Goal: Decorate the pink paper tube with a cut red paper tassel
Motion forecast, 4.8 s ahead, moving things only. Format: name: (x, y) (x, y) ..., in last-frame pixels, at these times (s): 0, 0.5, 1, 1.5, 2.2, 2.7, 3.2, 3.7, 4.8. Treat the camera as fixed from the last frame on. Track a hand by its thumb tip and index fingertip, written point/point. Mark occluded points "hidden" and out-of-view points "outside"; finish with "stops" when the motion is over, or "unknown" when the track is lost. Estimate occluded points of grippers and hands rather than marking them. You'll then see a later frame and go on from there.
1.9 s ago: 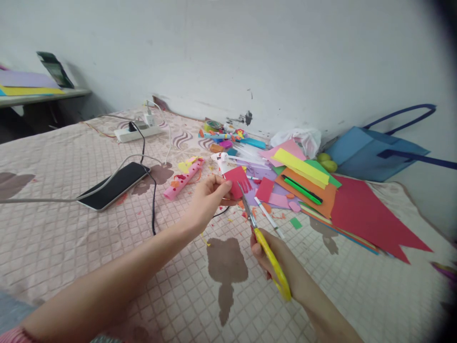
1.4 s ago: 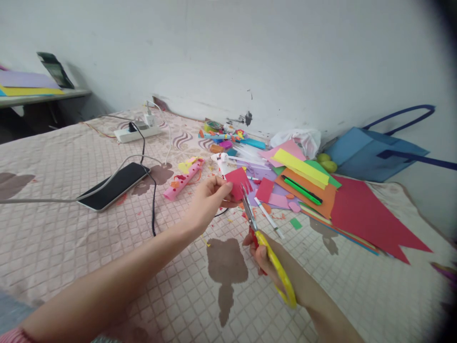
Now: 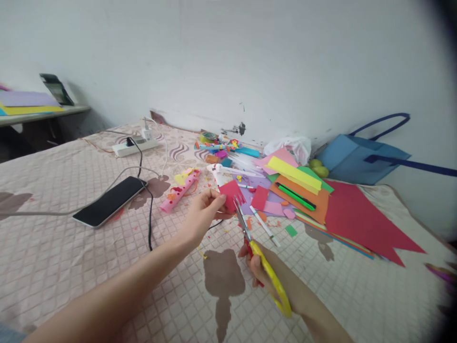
right hand: (248, 253)/(241, 260) (247, 252)/(241, 259) (244, 251)/(241, 258) (237, 252)/(246, 262) (243, 252)/(241, 260) (245, 253)/(243, 261) (245, 254)/(244, 264) (246, 254)/(240, 260) (241, 252)/(248, 263)

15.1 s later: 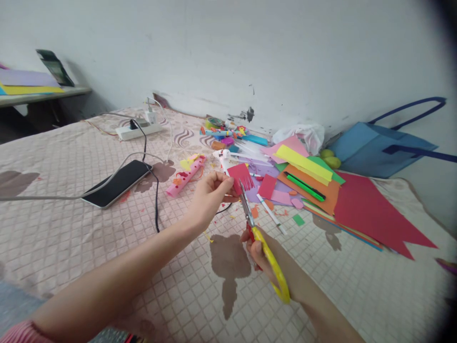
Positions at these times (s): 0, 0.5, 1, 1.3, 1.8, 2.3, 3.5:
right hand: (249, 238)/(244, 246) (246, 238)/(250, 250) (249, 240)/(245, 248) (249, 234)/(248, 245) (249, 238)/(246, 248) (249, 238)/(244, 245) (239, 238)/(250, 248)

